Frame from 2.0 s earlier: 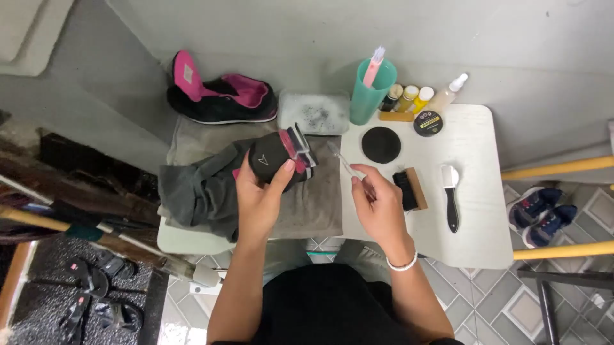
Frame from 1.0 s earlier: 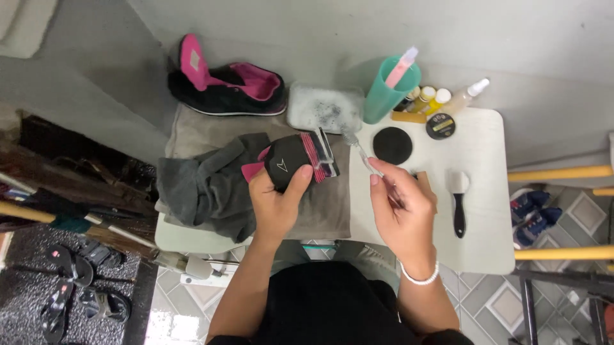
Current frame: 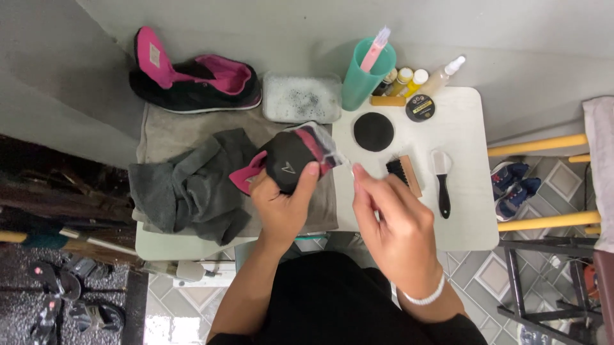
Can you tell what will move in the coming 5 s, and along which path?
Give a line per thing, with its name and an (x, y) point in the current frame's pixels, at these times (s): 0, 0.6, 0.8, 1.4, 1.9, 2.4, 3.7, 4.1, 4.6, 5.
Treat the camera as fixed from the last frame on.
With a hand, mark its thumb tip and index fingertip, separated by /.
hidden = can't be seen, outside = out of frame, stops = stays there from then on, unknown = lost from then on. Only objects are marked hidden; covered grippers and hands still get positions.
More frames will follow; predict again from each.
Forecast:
black and pink sneaker: (292, 159) (295, 162) (295, 161) (296, 162) (281, 155) (276, 152) (273, 151) (299, 160) stops
clear toothbrush: (348, 167) (351, 169) (349, 170) (348, 170) (344, 174) (338, 173) (336, 172) (356, 173) (359, 171) (354, 162)
left hand: (314, 166)/(303, 189) (315, 169)/(306, 186) (315, 169)/(297, 201) (316, 169)/(302, 195) (300, 159)/(295, 181) (291, 156)/(283, 184) (291, 151)/(287, 172) (321, 168)/(306, 195) (319, 164)/(303, 191) (325, 167)/(313, 188)
right hand: (361, 185)/(354, 173) (362, 193)/(358, 181) (363, 194)/(359, 179) (358, 192)/(354, 174) (361, 202)/(358, 201) (350, 198)/(351, 195) (351, 199)/(349, 197) (366, 195)/(364, 189) (371, 194)/(368, 191) (364, 180)/(361, 163)

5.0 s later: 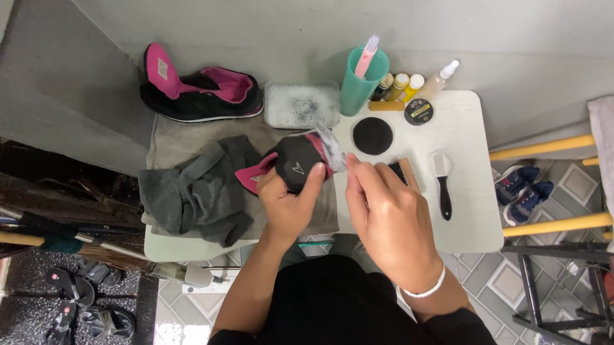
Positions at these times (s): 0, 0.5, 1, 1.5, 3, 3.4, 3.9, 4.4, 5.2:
black and pink sneaker: (296, 161) (287, 157) (281, 154) (283, 155) (275, 158) (276, 160) (273, 161) (275, 158) (273, 153)
clear toothbrush: (343, 160) (342, 166) (338, 170) (336, 169) (335, 162) (335, 165) (331, 168) (331, 169) (326, 169)
left hand: (319, 167)/(308, 187) (307, 159)/(296, 189) (297, 153)/(283, 185) (299, 157)/(297, 172) (274, 132)/(274, 169) (273, 134)/(273, 172) (274, 136)/(272, 174) (274, 129)/(274, 166) (272, 123)/(270, 164)
right hand: (354, 177)/(350, 161) (355, 189)/(350, 176) (356, 198)/(356, 196) (348, 193)/(346, 195) (358, 169)/(360, 180) (358, 169)/(362, 186) (358, 170)/(360, 185) (354, 171)/(362, 189) (350, 171)/(357, 186)

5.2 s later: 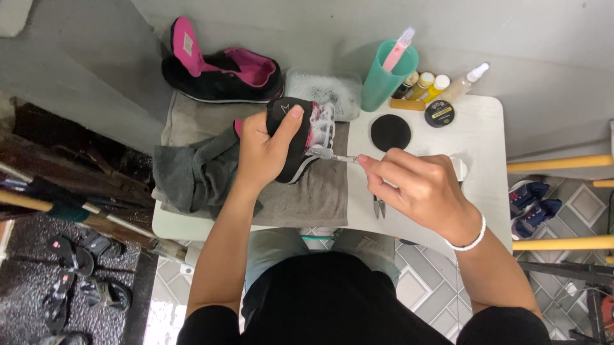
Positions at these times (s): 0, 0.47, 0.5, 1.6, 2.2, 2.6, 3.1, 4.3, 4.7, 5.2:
black and pink sneaker: (296, 138) (296, 134) (295, 135) (295, 150) (290, 169) (292, 157) (297, 145) (299, 135) (299, 130) (296, 131)
clear toothbrush: (348, 159) (340, 163) (339, 163) (357, 152) (349, 184) (353, 174) (347, 175) (343, 162) (343, 160) (341, 155)
left hand: (297, 107)/(290, 149) (296, 102)/(287, 145) (296, 102)/(287, 145) (297, 132)/(287, 168) (293, 165)/(293, 185) (296, 147)/(290, 175) (304, 123)/(293, 161) (302, 100)/(295, 142) (304, 93)/(292, 135) (297, 92)/(289, 134)
right hand: (373, 163)/(378, 179) (362, 161)/(369, 179) (359, 162)/(368, 180) (380, 159)/(383, 175) (370, 190)/(375, 200) (378, 181)/(378, 193) (374, 175)/(373, 188) (362, 165)/(370, 181) (360, 162)/(369, 177) (356, 159)/(362, 172)

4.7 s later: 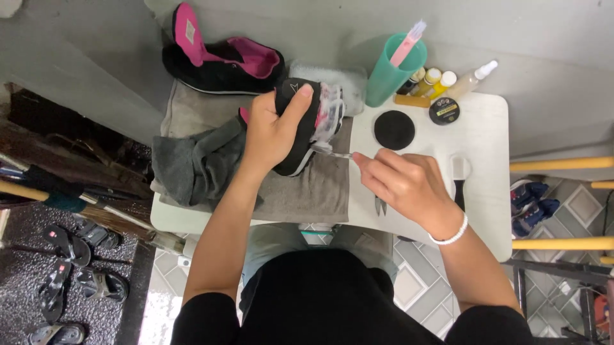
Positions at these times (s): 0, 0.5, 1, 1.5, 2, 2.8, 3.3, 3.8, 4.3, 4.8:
black and pink sneaker: (302, 125) (298, 125) (295, 129) (295, 142) (284, 182) (280, 198) (270, 211) (271, 212) (274, 214) (274, 208)
clear toothbrush: (346, 156) (344, 151) (348, 151) (347, 172) (353, 183) (344, 193) (330, 201) (332, 217) (332, 209) (338, 218)
left hand: (307, 87)/(295, 129) (301, 86)/(291, 129) (296, 92)/(288, 134) (298, 121)/(286, 156) (286, 187)/(271, 209) (279, 221)/(270, 232) (267, 247)/(259, 251) (270, 250)/(263, 251) (273, 256)/(263, 254) (271, 239)/(263, 242)
right hand: (364, 159)/(372, 174) (360, 155)/(365, 168) (367, 154)/(375, 172) (370, 175)/(376, 190) (378, 186)/(380, 199) (363, 201)/(356, 208) (350, 206)/(345, 213) (349, 216)/(351, 227) (352, 215)/(352, 226) (359, 222)/(357, 234)

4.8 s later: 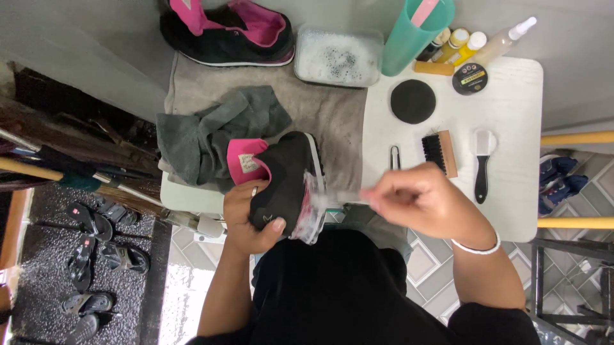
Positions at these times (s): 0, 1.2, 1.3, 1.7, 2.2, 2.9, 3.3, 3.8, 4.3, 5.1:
black and pink sneaker: (283, 186) (306, 125) (305, 121) (302, 111) (299, 108) (290, 110) (283, 110) (280, 112) (287, 129) (296, 127)
clear toothbrush: (351, 197) (369, 146) (365, 147) (352, 148) (345, 143) (354, 134) (338, 153) (349, 133) (327, 149) (339, 131)
left hand: (280, 218)/(273, 221) (306, 100)/(292, 145) (307, 94)/(295, 141) (299, 75)/(291, 123) (292, 68)/(283, 117) (277, 72)/(273, 114) (271, 72)/(267, 111) (262, 73)/(259, 116) (256, 93)/(253, 127) (265, 75)/(259, 109)
right hand: (373, 202)/(371, 214) (396, 156)/(398, 171) (393, 154)/(395, 171) (375, 150)/(385, 172) (372, 143)/(378, 165) (375, 137)/(383, 156) (362, 151)/(369, 169) (370, 137)/(369, 150) (344, 157)/(338, 154) (354, 138)/(350, 156)

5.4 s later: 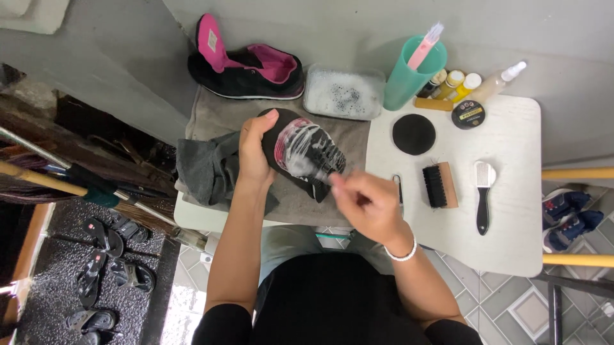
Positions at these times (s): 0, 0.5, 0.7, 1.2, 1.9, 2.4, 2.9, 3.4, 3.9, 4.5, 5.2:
black and pink sneaker: (301, 153) (299, 152) (298, 151) (299, 155) (297, 153) (299, 151) (299, 150) (297, 152) (291, 155) (292, 155) (289, 165)
clear toothbrush: (324, 176) (334, 164) (334, 164) (324, 175) (327, 164) (324, 179) (327, 166) (316, 179) (315, 166) (314, 177) (310, 187)
left hand: (278, 111)/(277, 136) (271, 110)/(275, 129) (269, 109)/(274, 126) (268, 116)/(277, 131) (263, 114)/(272, 129) (267, 113)/(276, 129) (265, 111)/(273, 127) (262, 112)/(269, 126) (257, 116)/(269, 124) (255, 120)/(267, 128) (252, 126)/(260, 138)
right hand: (335, 182)/(340, 195) (343, 171)/(346, 187) (343, 171)/(340, 176) (330, 182)/(330, 180) (337, 174)/(331, 173) (330, 186)/(331, 189) (335, 176)/(332, 170) (322, 186)/(326, 196) (323, 176)/(327, 185) (320, 190)/(324, 200) (321, 193)/(324, 205)

